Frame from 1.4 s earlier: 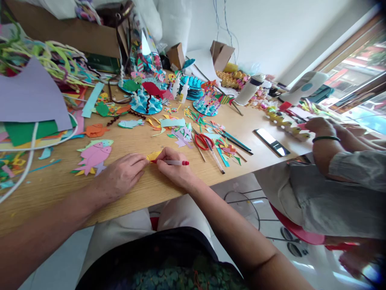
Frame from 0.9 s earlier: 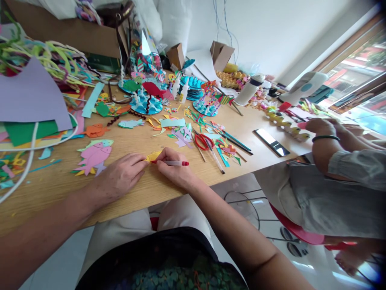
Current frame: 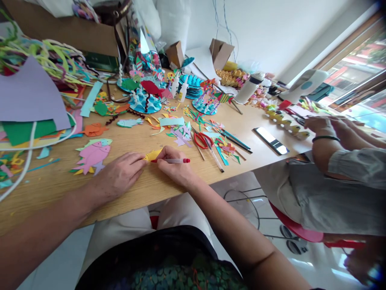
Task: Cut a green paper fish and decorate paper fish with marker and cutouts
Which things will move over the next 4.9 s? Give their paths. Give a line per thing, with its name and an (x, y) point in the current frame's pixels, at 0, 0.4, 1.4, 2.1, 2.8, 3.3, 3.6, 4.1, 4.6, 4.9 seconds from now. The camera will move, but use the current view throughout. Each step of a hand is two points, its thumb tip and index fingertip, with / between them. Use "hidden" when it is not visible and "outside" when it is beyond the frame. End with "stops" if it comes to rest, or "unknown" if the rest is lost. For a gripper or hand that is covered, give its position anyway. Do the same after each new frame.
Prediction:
red marker pen: (173, 161) (173, 160) (173, 160) (175, 160) (174, 159) (174, 159) (174, 158) (179, 153) (177, 156) (177, 156)
right hand: (160, 161)/(160, 162) (160, 161)/(160, 162) (161, 162)/(161, 162) (162, 161)/(162, 161) (161, 161)/(162, 161) (161, 160)/(162, 161) (162, 160)/(163, 161) (167, 155)/(166, 156) (165, 159)/(166, 158) (165, 159)/(166, 159)

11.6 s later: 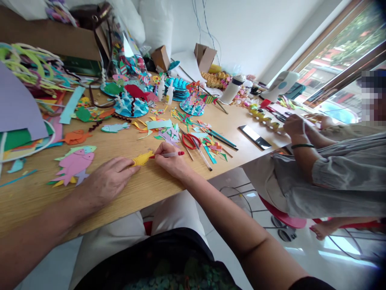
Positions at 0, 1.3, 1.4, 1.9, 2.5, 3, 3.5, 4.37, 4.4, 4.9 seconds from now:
red marker pen: (168, 155) (166, 158) (164, 161) (162, 166) (162, 166) (163, 164) (162, 164) (159, 162) stops
right hand: (156, 157)/(158, 157) (150, 159)/(154, 160) (150, 161)/(153, 161) (149, 167)/(149, 168) (149, 167)/(150, 167) (151, 165)/(152, 165) (150, 163)/(150, 164) (146, 163)/(147, 163) stops

